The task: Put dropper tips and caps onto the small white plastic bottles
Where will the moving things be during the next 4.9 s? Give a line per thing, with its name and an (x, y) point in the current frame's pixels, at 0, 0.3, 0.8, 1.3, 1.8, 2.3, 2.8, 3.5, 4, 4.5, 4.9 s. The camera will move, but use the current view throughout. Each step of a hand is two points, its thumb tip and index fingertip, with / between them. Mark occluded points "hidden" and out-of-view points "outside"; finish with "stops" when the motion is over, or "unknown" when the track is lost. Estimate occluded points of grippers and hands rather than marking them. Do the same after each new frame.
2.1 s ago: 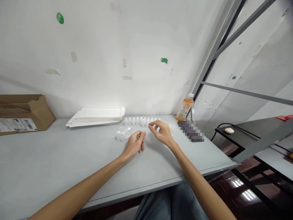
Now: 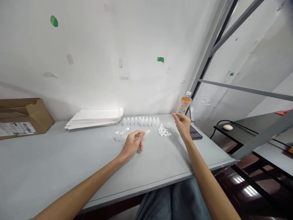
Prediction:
small white plastic bottle: (146, 133) (147, 135) (148, 137) (146, 134) (144, 129) (120, 121) (122, 122) (119, 121) (120, 120) (124, 122) (124, 122)
small white plastic bottle: (121, 137) (121, 137) (121, 137) (121, 137) (121, 137) (121, 137) (121, 137) (121, 137) (122, 135) (139, 132) (139, 133)
left hand: (146, 132)/(145, 138) (147, 135)/(146, 140) (149, 136)/(147, 141) (146, 136)/(146, 134) (144, 133)/(144, 128) (123, 114)/(124, 117) (125, 114)/(125, 119) (119, 111)/(120, 116) (120, 112)/(121, 117) (143, 131)/(140, 131) (141, 132)/(141, 136)
right hand: (174, 114)/(173, 115) (172, 117)/(171, 118) (172, 120)/(171, 120) (155, 126)/(153, 128) (150, 123)/(148, 124) (138, 118)/(139, 118) (138, 120)/(138, 120) (134, 118)/(134, 120) (124, 132)/(122, 133) (143, 128)/(144, 129) (144, 131)/(144, 132)

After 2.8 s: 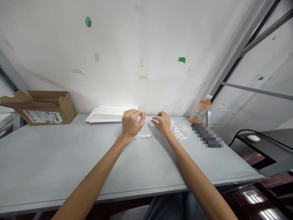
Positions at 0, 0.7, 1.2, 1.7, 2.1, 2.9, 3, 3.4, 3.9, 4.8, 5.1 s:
small white plastic bottle: (137, 135) (137, 135) (138, 133) (155, 132) (155, 133) (155, 132) (155, 132) (155, 130) (155, 132) stops
left hand: (144, 113)/(143, 118) (139, 109)/(139, 114) (139, 110)/(139, 115) (160, 132)/(156, 131) (157, 132)/(157, 136) (159, 131)/(154, 138) (159, 130)/(154, 138) (159, 128)/(159, 132) (159, 133)/(158, 131) (161, 135)/(158, 132) (162, 135)/(161, 130)
right hand: (152, 120)/(152, 120) (151, 118)/(150, 119) (140, 130)/(139, 131) (160, 128)/(161, 129) (161, 131)/(161, 133) (160, 132)/(162, 135) (160, 132)/(162, 135) (167, 128)/(168, 133) (164, 132)/(161, 130) (160, 129)/(165, 137) (162, 125)/(168, 136)

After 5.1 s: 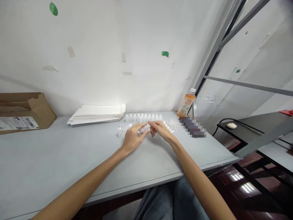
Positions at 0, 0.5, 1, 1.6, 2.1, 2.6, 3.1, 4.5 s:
small white bottle cap: (148, 125) (147, 125) (149, 124) (149, 124) (148, 123) (156, 117) (169, 128) (167, 130)
left hand: (148, 131)/(148, 126) (145, 125)/(144, 136) (147, 129)/(146, 127) (146, 127)/(145, 127) (142, 122)/(138, 133) (141, 121)/(136, 132) (143, 124)/(139, 133) (144, 126)/(146, 130)
right hand: (147, 121)/(155, 131) (147, 122)/(154, 130) (149, 121)/(153, 130) (149, 121)/(153, 129) (148, 125)/(147, 123) (154, 118)/(155, 116) (170, 129)/(169, 128) (168, 131)/(166, 131)

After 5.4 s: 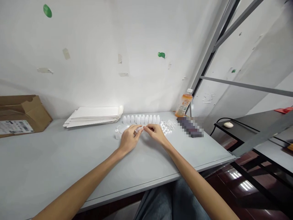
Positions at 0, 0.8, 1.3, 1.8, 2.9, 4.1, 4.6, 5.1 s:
small white plastic bottle: (140, 129) (145, 129) (146, 131) (148, 130) (147, 134) (146, 133) (143, 127) (148, 128)
left hand: (142, 129)/(143, 127) (146, 130)/(147, 136) (149, 130)/(146, 138) (150, 129)/(145, 139) (148, 135)/(147, 141) (147, 133)/(146, 137) (146, 128)/(146, 130) (150, 128)/(150, 129)
right hand: (143, 126)/(145, 133) (147, 123)/(155, 132) (147, 121)/(160, 130) (150, 119)/(161, 128) unknown

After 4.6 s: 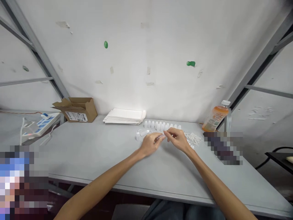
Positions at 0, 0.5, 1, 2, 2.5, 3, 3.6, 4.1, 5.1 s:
small white plastic bottle: (162, 136) (167, 137) (165, 135) (133, 120) (140, 125) hidden hidden hidden hidden
small white plastic bottle: (145, 133) (145, 133) (145, 133) (145, 133) (145, 133) (145, 133) (144, 121) (160, 139) (159, 137)
small white bottle cap: hidden hidden hidden (148, 132) (148, 132) (148, 132) (148, 118) (164, 136) (162, 135)
left hand: (164, 137)/(164, 139) (169, 138)/(169, 139) (166, 137)/(166, 134) (137, 118)/(137, 117) (142, 124)/(143, 129) (145, 134)/(143, 134) (145, 123)/(144, 121) (163, 139)/(163, 137) (164, 137)/(163, 139)
right hand: (165, 131)/(168, 140) (169, 132)/(173, 141) (172, 134)/(169, 134) (157, 122)/(157, 124) (155, 124)/(156, 125) (157, 125)/(157, 125) (163, 127)/(162, 130) (166, 133)/(169, 141) (168, 134)/(166, 135)

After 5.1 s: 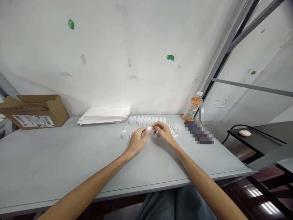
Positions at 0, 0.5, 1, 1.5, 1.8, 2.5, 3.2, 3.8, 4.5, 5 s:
small white bottle cap: (149, 128) (150, 131) (151, 130) (152, 129) (152, 128) (152, 130) (154, 129) (153, 130) (166, 124) (162, 130)
right hand: (155, 126)/(153, 128) (151, 127)/(151, 132) (150, 129)/(152, 134) (152, 129)/(150, 131) (152, 130)/(149, 130) (153, 130)/(151, 131) (155, 129)/(151, 128) (154, 130)/(153, 130) (165, 125)/(165, 123) (163, 132)/(161, 131)

